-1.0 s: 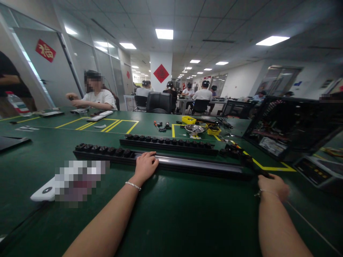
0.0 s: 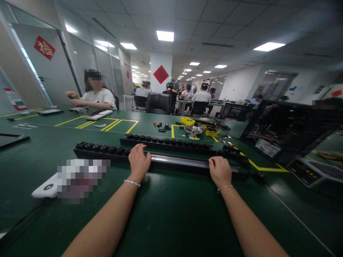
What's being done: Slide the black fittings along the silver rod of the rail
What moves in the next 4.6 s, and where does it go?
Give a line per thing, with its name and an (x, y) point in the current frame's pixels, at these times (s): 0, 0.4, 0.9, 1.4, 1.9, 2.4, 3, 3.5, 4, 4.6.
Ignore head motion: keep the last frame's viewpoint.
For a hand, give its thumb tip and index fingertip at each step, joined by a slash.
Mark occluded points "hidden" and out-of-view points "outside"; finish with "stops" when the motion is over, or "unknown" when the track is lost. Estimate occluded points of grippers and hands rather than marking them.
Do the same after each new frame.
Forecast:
black socket fitting: (128, 153) (129, 152) (130, 151) (132, 152) (135, 152) (135, 152) (137, 153) (137, 154) (140, 154) (141, 154)
left hand: (147, 153)/(146, 146) (133, 153)/(125, 148) (134, 153)/(128, 149) (135, 154)/(129, 149) (137, 154)/(132, 149) (138, 154)/(132, 151) (139, 155)/(134, 155) (140, 155)/(134, 156) (143, 156)/(137, 156) (144, 156)/(138, 156)
right hand: (211, 161)/(210, 162) (207, 163)/(206, 168) stops

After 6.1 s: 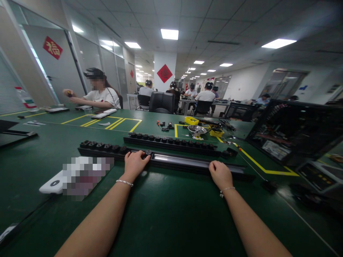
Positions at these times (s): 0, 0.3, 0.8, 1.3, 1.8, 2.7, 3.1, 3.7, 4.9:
black socket fitting: (148, 154) (150, 154) (151, 154) (153, 155) (153, 155) (154, 154) (155, 155) stops

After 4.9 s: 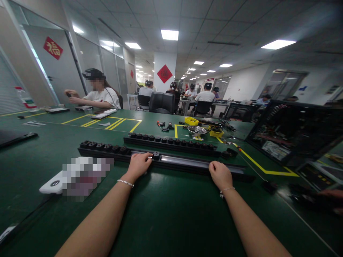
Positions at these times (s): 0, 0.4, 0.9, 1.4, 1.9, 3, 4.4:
left hand: (150, 158)/(152, 156) (150, 158)/(154, 156) (151, 158)/(154, 156) (152, 159)/(156, 156) (153, 160)/(157, 157) (157, 161)/(160, 157) (157, 162)/(160, 158)

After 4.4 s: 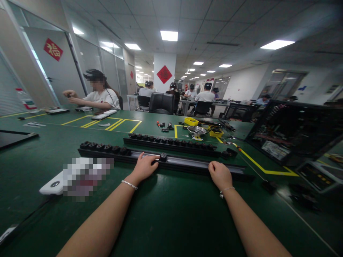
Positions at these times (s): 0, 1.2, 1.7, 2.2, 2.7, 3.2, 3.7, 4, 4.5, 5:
black socket fitting: (163, 157) (165, 157) (166, 158) (168, 158) (169, 158) (171, 158) (173, 159) (174, 158) stops
left hand: (157, 162)/(160, 158) (161, 165)/(161, 156) (161, 167)/(162, 156) (161, 167)/(164, 159) (162, 167)/(165, 158) (161, 167)/(165, 158) (164, 170)/(168, 159) (164, 169)/(168, 160) (165, 165)/(168, 159) (165, 166)/(169, 161)
right hand: (211, 164)/(210, 170) (211, 165)/(210, 170) (211, 164)/(210, 171) (211, 164)/(209, 170) (208, 164)/(206, 167) (172, 160)/(175, 154) (171, 159)/(174, 155) (171, 158)/(175, 156) (173, 159)/(176, 156) (174, 160)/(177, 157)

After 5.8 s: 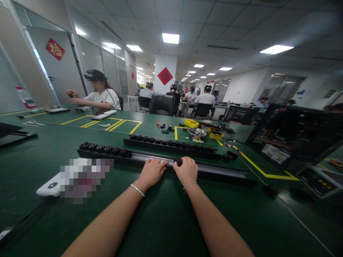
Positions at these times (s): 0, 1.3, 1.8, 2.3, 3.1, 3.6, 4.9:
black socket fitting: (178, 162) (181, 162) (183, 162) (184, 163) (186, 163) (187, 163) (191, 164)
right hand: (177, 162)/(180, 162) (181, 163)/(183, 162) (182, 163)/(184, 163) (182, 163)/(185, 163) (185, 163)/(187, 164) (186, 164)/(188, 164) (189, 164)/(191, 165)

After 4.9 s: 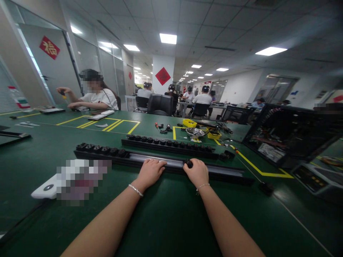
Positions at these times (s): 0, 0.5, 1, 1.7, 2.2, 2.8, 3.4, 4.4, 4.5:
black socket fitting: (189, 163) (190, 163) (191, 163) (194, 163) (194, 163) (198, 164) (199, 165) stops
right hand: (187, 163)/(189, 164) (188, 164)/(190, 165) (189, 164)/(191, 164) (192, 164)/(194, 166) (193, 164)/(194, 166) (196, 164)/(197, 166) (197, 165)/(198, 166) stops

